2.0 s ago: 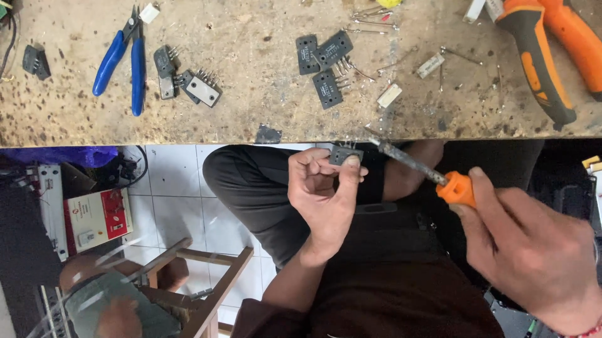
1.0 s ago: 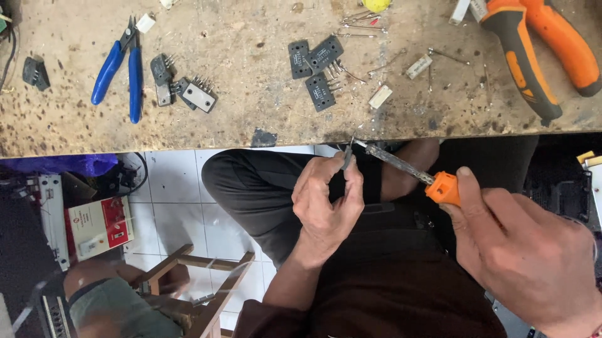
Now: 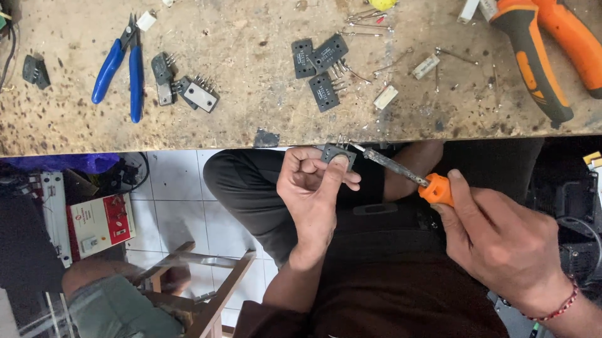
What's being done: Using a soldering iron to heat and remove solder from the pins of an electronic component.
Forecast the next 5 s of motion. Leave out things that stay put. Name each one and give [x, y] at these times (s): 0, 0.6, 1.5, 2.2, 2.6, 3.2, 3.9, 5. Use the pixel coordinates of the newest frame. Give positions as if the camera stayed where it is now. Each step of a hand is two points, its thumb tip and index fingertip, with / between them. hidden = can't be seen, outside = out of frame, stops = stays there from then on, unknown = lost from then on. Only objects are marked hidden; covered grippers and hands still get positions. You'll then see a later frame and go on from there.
orange-handled soldering iron: [430, 186] [431, 189] [445, 190] [445, 193] [432, 205] [442, 194] [445, 199] [464, 187]
black power transistor with metal back: [339, 157] [339, 158] [345, 170] [346, 170] [349, 168] [350, 165] [356, 176] [368, 176]
left hand: [342, 159]/[322, 161] [342, 162]/[322, 159] [350, 174]/[325, 171] [350, 175]/[324, 171] [355, 173]/[329, 170] [353, 169]/[330, 167] [353, 179]/[352, 173] [362, 186]/[370, 171]
right hand: [442, 199]/[451, 173] [441, 203]/[452, 179] [450, 206]/[466, 179] [450, 210]/[464, 182] [445, 227]/[443, 207] [451, 210]/[457, 185] [453, 207]/[466, 183] [472, 195]/[486, 175]

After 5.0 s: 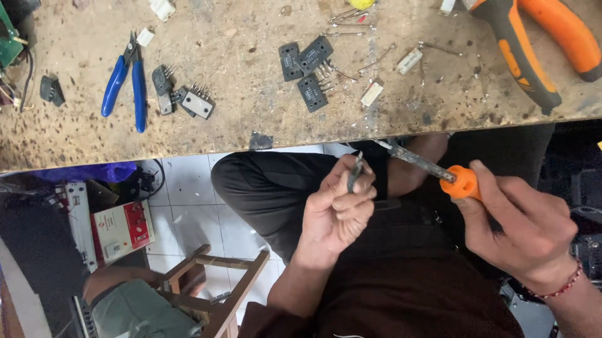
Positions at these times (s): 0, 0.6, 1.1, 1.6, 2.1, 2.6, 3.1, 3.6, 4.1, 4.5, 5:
orange-handled soldering iron: [453, 179] [428, 173] [424, 171] [424, 174] [426, 179] [433, 174] [436, 176] [436, 181] [426, 192] [417, 201] [424, 202]
black power transistor with metal back: [355, 174] [343, 154] [334, 149] [333, 157] [332, 156] [332, 158] [335, 159] [333, 159] [335, 159] [335, 161] [341, 163]
left hand: [349, 183]/[356, 168] [332, 158]/[353, 153] [320, 160]/[338, 173] [338, 161]/[344, 181] [337, 161]/[341, 178] [339, 161]/[341, 163] [340, 161]/[335, 155] [340, 159]/[334, 155] [341, 160]/[335, 154] [344, 161]/[336, 154] [346, 164]/[344, 159]
right hand: [461, 188]/[473, 166] [438, 185]/[447, 159] [433, 183]/[445, 161] [433, 190]/[446, 163] [438, 193]/[449, 168] [441, 189]/[456, 161] [445, 192]/[458, 164] [446, 199]/[457, 170] [441, 213]/[435, 182] [434, 217]/[440, 253] [446, 216]/[459, 260]

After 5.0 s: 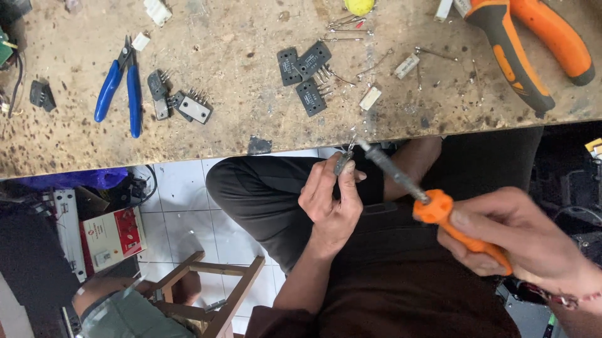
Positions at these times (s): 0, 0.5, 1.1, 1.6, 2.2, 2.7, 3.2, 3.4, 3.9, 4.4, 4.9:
orange-handled soldering iron: [427, 202] [427, 180] [426, 183] [434, 182] [433, 180] [427, 180] [429, 180] [425, 182] [426, 179] [424, 180] [468, 163]
black power transistor with metal back: [343, 163] [339, 157] [338, 157] [337, 159] [335, 160] [336, 155] [332, 157] [332, 159] [336, 164] [335, 167] [331, 175]
left hand: [349, 165]/[346, 159] [345, 160]/[347, 178] [345, 162]/[345, 181] [342, 162]/[345, 180] [342, 165]/[349, 166] [341, 160]/[345, 177] [329, 161]/[341, 164] [330, 164]/[340, 174] [331, 167]/[345, 170] [330, 171]/[343, 173] [331, 181]/[345, 186]
right hand: [449, 215]/[463, 259] [437, 193]/[448, 168] [436, 198]/[448, 174] [442, 198]/[459, 171] [442, 199]/[455, 172] [440, 195]/[447, 174] [437, 191]/[448, 169] [431, 190]/[442, 170] [445, 178]/[444, 167] [439, 178]/[443, 166] [467, 172]/[487, 151]

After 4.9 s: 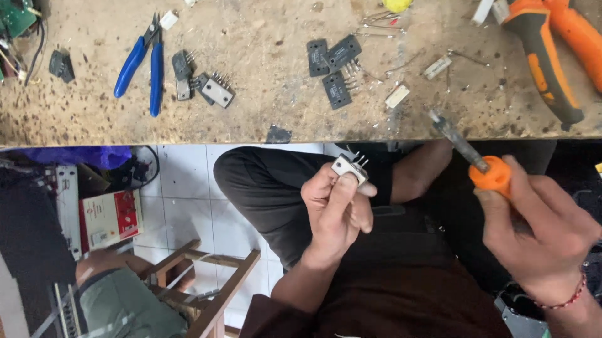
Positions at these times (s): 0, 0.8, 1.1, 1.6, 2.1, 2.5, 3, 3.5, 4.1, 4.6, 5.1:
orange-handled soldering iron: [487, 171] [452, 186] [447, 183] [444, 184] [449, 182] [445, 183] [448, 189] [448, 187] [443, 186] [436, 190] [454, 181]
black power transistor with metal back: [349, 171] [356, 154] [357, 152] [351, 146] [351, 151] [350, 153] [353, 154] [354, 155] [351, 152] stops
left hand: [349, 177]/[362, 183] [338, 149]/[347, 142] [341, 145]/[348, 141] [351, 159]/[344, 156] [355, 157]/[354, 180] [357, 158]/[356, 168] [358, 160]/[351, 159] [358, 160]/[353, 159] [357, 156]/[352, 171] [355, 157]/[356, 176] [354, 158]/[353, 181]
right hand: [485, 181]/[508, 161] [460, 202]/[474, 175] [454, 196]/[469, 174] [453, 198]/[467, 174] [459, 202]/[473, 175] [455, 200]/[468, 174] [457, 205]/[472, 181] [462, 201]/[473, 176] [456, 204]/[466, 176] [446, 211]/[434, 196] [462, 196]/[471, 174]

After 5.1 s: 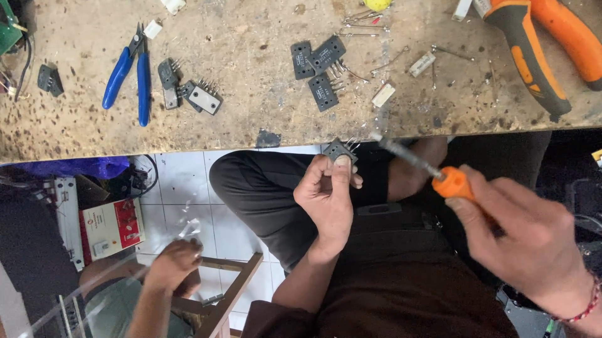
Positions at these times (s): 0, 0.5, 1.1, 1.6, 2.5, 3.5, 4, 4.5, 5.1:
orange-handled soldering iron: [445, 178] [435, 183] [435, 192] [423, 208] [427, 190] [445, 197] [460, 186] [455, 178] [444, 178]
black power transistor with metal back: [340, 153] [340, 154] [342, 158] [344, 162] [335, 157] [349, 174] [333, 176] [342, 156] [341, 158]
left hand: [343, 160]/[344, 183] [343, 158]/[343, 185] [348, 163]/[347, 173] [349, 166]/[344, 162] [339, 163]/[337, 188] [338, 165]/[340, 169] [327, 180]/[324, 172] [336, 148]/[328, 163] [332, 150]/[329, 158]
right hand: [453, 193]/[462, 170] [445, 196]/[453, 172] [445, 215]/[453, 184] [445, 224]/[432, 254] [438, 208]/[445, 179] [460, 214]/[468, 185] [475, 201]/[485, 178] [468, 197]/[481, 167] [456, 191]/[470, 165]

